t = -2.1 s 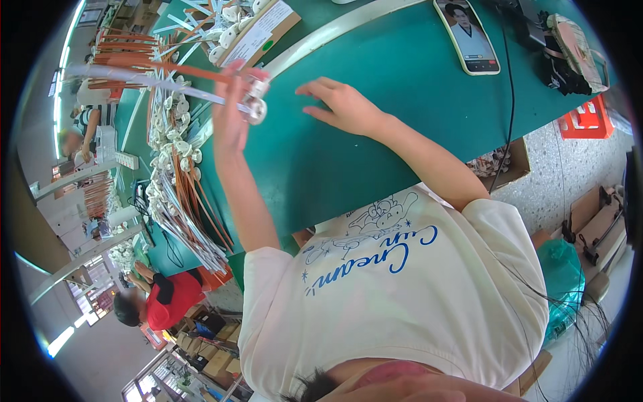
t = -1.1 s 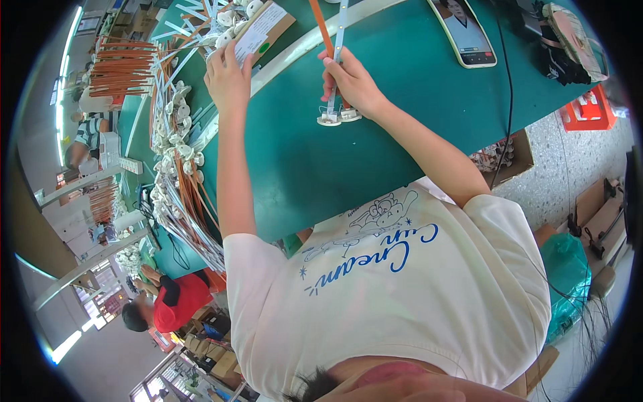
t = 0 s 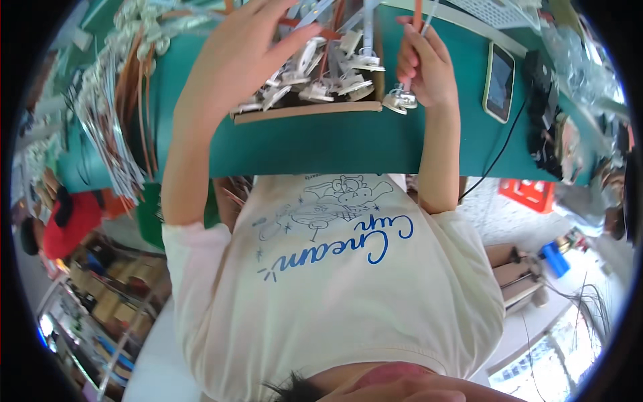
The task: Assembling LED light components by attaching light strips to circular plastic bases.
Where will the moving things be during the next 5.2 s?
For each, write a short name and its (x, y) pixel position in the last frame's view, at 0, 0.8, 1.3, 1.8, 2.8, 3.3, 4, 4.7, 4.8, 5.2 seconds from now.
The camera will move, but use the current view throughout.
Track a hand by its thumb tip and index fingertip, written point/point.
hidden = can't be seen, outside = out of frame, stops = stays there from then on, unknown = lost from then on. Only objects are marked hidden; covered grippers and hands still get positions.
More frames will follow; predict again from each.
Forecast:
bunch of LED strips with round white bases: (414, 50) (349, 44) (444, 13) (451, 15) (402, 17) (332, 45) (297, 46) (393, 12) (403, 20) (353, 43)
left hand: (304, 31)/(297, 11) outside (216, 59)/(226, 30) (189, 96)/(201, 76) (194, 93)/(208, 76) (193, 92)/(207, 76) (195, 92)/(208, 76) (241, 49)/(239, 56) (263, 57)/(245, 62) (295, 33)/(276, 34)
right hand: (409, 27)/(394, 21) outside outside outside outside (275, 29)/(299, 24) (260, 51)/(285, 26) outside outside outside

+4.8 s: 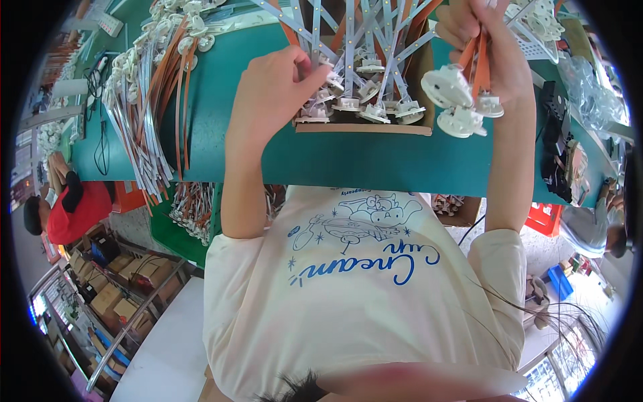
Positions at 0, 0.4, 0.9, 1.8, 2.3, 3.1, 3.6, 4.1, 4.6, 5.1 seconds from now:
bunch of LED strips with round white bases: (470, 62) (417, 72) (474, 81) (477, 88) (472, 94) (458, 108) (455, 107) (458, 107) (455, 105) (464, 109)
left hand: (322, 69)/(300, 72) (372, 54)/(350, 51) (363, 22)/(345, 21) (402, 38)/(394, 25) (402, 63)/(410, 57) (440, 76)/(471, 64) (375, 27)/outside (390, 37)/(373, 31) (447, 79)/(436, 73) (368, 37)/(348, 17)
right hand: (517, 1)/(497, 32) (383, 10)/(380, 21) (479, 22)/(461, 21) (502, 39)/(478, 30) (494, 35)/(484, 36) (469, 61)/(452, 60) (457, 74)/(436, 62) (466, 60)/(447, 53) (456, 57)/(441, 59) (461, 66)/(454, 76)

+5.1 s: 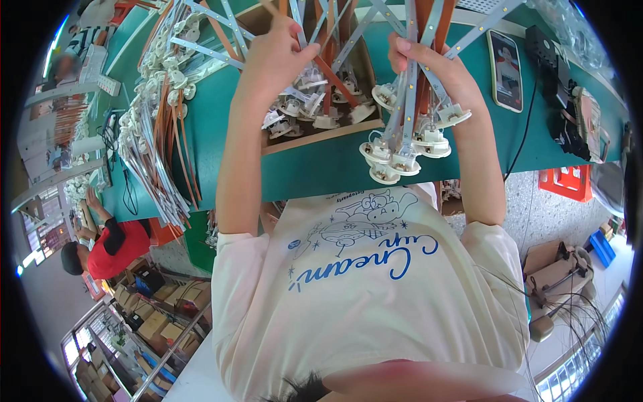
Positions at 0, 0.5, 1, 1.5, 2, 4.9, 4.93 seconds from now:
cardboard box: (313, 85) (313, 85) (313, 85) (313, 85) (313, 85) (256, 168) (256, 165)
bunch of LED strips with round white bases: (417, 85) (412, 94) (411, 92) (400, 93) (405, 92) outside outside
left hand: (313, 46)/(292, 34) (370, 51)/(365, 25) (378, 40)/(357, 35) (383, 50)/(358, 20) (371, 45)/(371, 30) (210, 208)/(198, 200) (209, 207)/(197, 199)
right hand: (395, 43)/(397, 55) (382, 37)/(377, 41) (380, 30)/(377, 35) (375, 38)/(366, 25) (387, 42)/(379, 27) outside outside

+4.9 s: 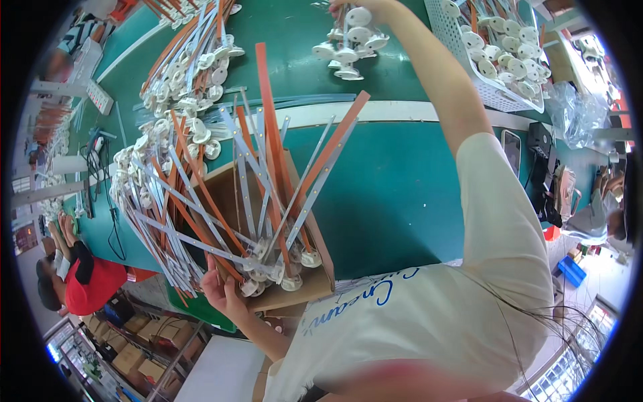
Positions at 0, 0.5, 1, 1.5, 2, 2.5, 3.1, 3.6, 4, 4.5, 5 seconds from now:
cardboard box: (269, 231) (267, 223) (260, 211) (281, 211) (284, 227) stops
bunch of LED strips with round white bases: (350, 35) (321, 37) (352, 32) (281, 115) (281, 115) (281, 115) (281, 115) hidden hidden hidden hidden
bunch of LED strips with round white bases: hidden hidden hidden hidden (254, 196) (192, 224) (232, 181) (228, 201) (212, 211) (243, 189) (223, 199)
left hand: (227, 277)/(214, 269) (221, 260)/(206, 248) (212, 252)/(201, 236) (223, 219)/(213, 199) (252, 205)/(256, 194) (165, 188)/(177, 178) (242, 198)/(229, 203) (242, 202)/(226, 207) (217, 202)/(213, 201) (263, 186)/(246, 186) (251, 183)/(239, 185)
right hand: outside/(332, 6) (309, 15)/(352, 2) (347, 30)/(374, 9) (387, 191)/(374, 166) (335, 249)/(347, 217) (351, 233)/(361, 205) (353, 227)/(360, 205) stops

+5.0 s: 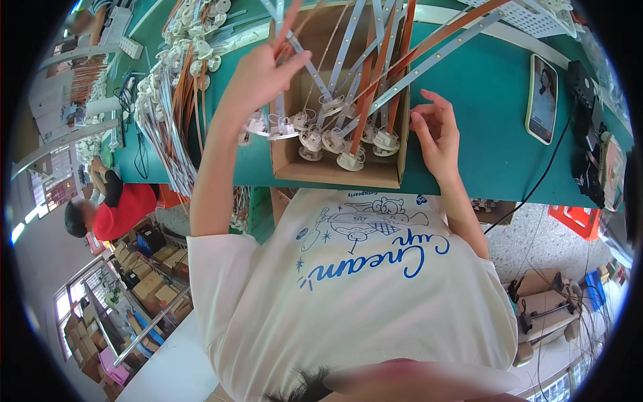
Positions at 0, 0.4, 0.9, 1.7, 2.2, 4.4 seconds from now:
bunch of LED strips with round white bases: (273, 75) (271, 70) (302, 71) (304, 68) (317, 74) (321, 80)
left hand: (306, 55)/(291, 65) (286, 47)/(285, 54) (330, 69)/(312, 64) (324, 59)/(322, 61) (341, 81)/(335, 72) (358, 79)/(344, 80)

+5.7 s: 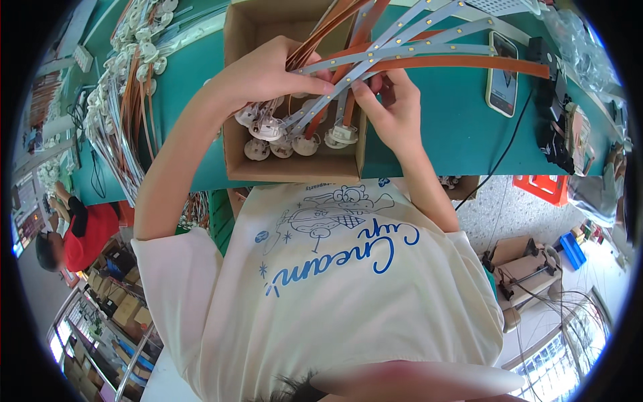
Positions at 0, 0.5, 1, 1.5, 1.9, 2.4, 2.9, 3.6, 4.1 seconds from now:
bunch of LED strips with round white bases: (296, 72) (302, 65) (301, 64) (298, 62) (303, 59) (301, 60) (300, 62) (293, 61) (286, 59)
left hand: (329, 91)/(316, 82) (323, 62)/(319, 58) (320, 64)/(316, 51) (321, 69)/(315, 48) (311, 72)/(306, 47) (305, 64)/(300, 25) (316, 83)/(312, 52) (319, 75)/(313, 49) (311, 60)/(305, 39)
right hand: (353, 84)/(359, 69) (349, 73)/(355, 62) (339, 79)/(353, 61) (336, 76)/(341, 67) (338, 79)/(345, 70) (338, 79)/(344, 68) (332, 77)/(340, 70) (317, 72)/(334, 57) (319, 70)/(322, 55)

